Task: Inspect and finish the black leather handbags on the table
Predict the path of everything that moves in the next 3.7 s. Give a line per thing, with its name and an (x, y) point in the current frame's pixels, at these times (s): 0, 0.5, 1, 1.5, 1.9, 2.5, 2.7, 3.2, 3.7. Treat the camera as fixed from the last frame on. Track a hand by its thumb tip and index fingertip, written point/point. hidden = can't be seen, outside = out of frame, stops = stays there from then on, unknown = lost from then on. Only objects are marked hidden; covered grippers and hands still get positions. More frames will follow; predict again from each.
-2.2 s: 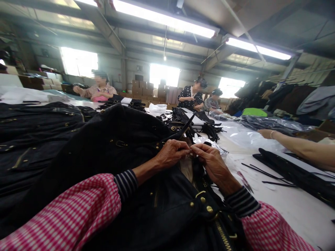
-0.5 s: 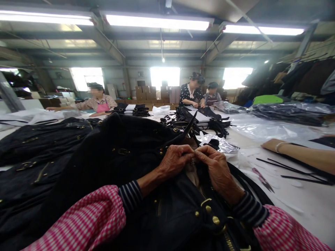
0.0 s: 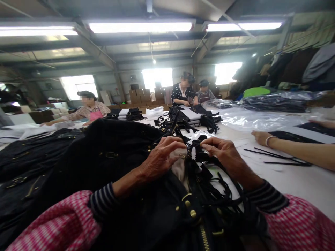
black leather handbag with gold hardware: (144, 188) (143, 207) (135, 217) (143, 210) (139, 191) (150, 190) (149, 191) (144, 197) (146, 224)
left hand: (177, 158)/(185, 154) (162, 180)/(173, 190) (150, 150)/(162, 154) (174, 171)/(181, 159) (179, 129)/(169, 136) (172, 126)/(168, 126) (172, 127)/(167, 127) (174, 126)/(171, 125) unknown
right hand: (200, 148)/(199, 149) (201, 169)/(200, 167) (164, 143)/(169, 142) (176, 159)/(177, 161) (180, 135)/(181, 136) (183, 139)/(190, 145) (193, 158)/(204, 164) (196, 159)/(195, 165) (234, 238)/(228, 235)

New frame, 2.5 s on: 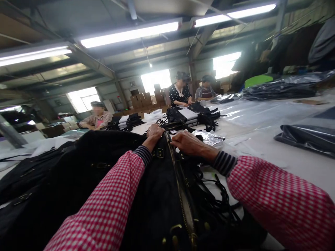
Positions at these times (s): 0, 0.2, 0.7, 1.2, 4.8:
black leather handbag with gold hardware: (144, 199) (141, 201) (134, 209) (110, 250) hidden
right hand: (173, 143)/(180, 148) (181, 163)/(193, 169) (184, 164)/(186, 170) outside unknown

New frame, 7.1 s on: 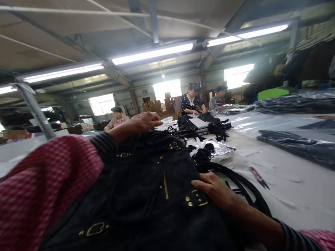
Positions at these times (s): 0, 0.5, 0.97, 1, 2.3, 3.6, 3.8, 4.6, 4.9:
black leather handbag with gold hardware: (144, 192) (151, 185) (151, 173) (151, 172) (159, 167) (160, 179) (162, 182) (164, 193) (155, 194)
left hand: (160, 125)/(156, 125) (169, 140)/(167, 138) (163, 127)/(159, 128) (164, 128)/(159, 128) (173, 112)/(176, 123) (171, 118)/(170, 120) (188, 135)/(194, 129) (192, 162)/(192, 166) (180, 163)/(174, 159)
right hand: (192, 182)/(199, 193) (186, 154)/(197, 164) (172, 132)/(171, 128) (172, 131)/(172, 128) (175, 121)/(175, 121) (217, 192)/(217, 195) (215, 190)/(211, 193) (212, 170)/(212, 179) (196, 173)/(196, 176)

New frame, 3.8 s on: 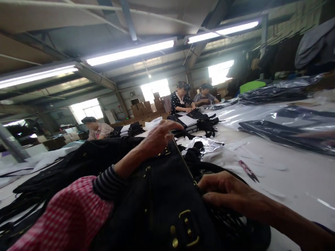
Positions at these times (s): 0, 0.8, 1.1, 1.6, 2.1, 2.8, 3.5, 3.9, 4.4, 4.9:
black leather handbag with gold hardware: (141, 199) (142, 215) (132, 218) (124, 214) (130, 194) (138, 184) (138, 184) (135, 188) (135, 189) (135, 192)
left hand: (171, 137)/(177, 130) (177, 167)/(178, 172) (162, 171)/(157, 167) (156, 179)/(154, 178) (152, 172)/(147, 179) (156, 173)/(157, 175) (152, 173)/(154, 175) (154, 175)/(154, 182) (153, 174)/(154, 181) (154, 171)/(154, 174)
right hand: (203, 199)/(200, 201) (197, 177)/(198, 186) (183, 179)/(183, 183) (161, 160)/(160, 160) unknown

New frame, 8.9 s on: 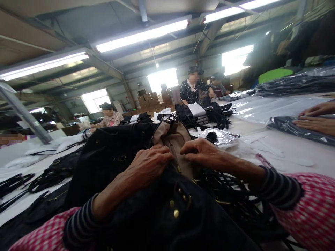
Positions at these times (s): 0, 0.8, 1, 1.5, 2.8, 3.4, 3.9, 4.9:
black leather handbag with gold hardware: (144, 192) (145, 198) (147, 198) (147, 196) (145, 184) (145, 181) (144, 183) (148, 187)
left hand: (169, 161)/(173, 163) (172, 172)/(170, 174) (172, 172)/(172, 175) (173, 161)/(173, 162) (170, 144)/(170, 143) (168, 143)/(167, 142) (168, 144)/(167, 143) (170, 145)/(171, 146)
right hand: (187, 159)/(182, 160) (188, 171)/(185, 169) (184, 175)/(181, 176) (182, 167)/(177, 161) (191, 136)/(185, 137) (241, 170)/(239, 172) (241, 170)/(240, 174) (168, 123)/(169, 126)

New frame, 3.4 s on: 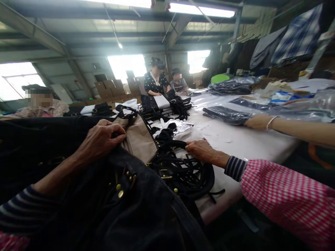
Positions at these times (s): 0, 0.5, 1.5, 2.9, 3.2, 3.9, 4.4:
black leather handbag with gold hardware: (92, 181) (90, 184) (96, 187) (97, 193) (97, 195) (97, 182) (95, 177)
right hand: (190, 152)/(189, 154) (191, 153)/(191, 156) (122, 114)/(124, 116) (135, 110)/(140, 111) (132, 137)/(134, 140) (179, 129)/(179, 131) (162, 139)/(160, 140)

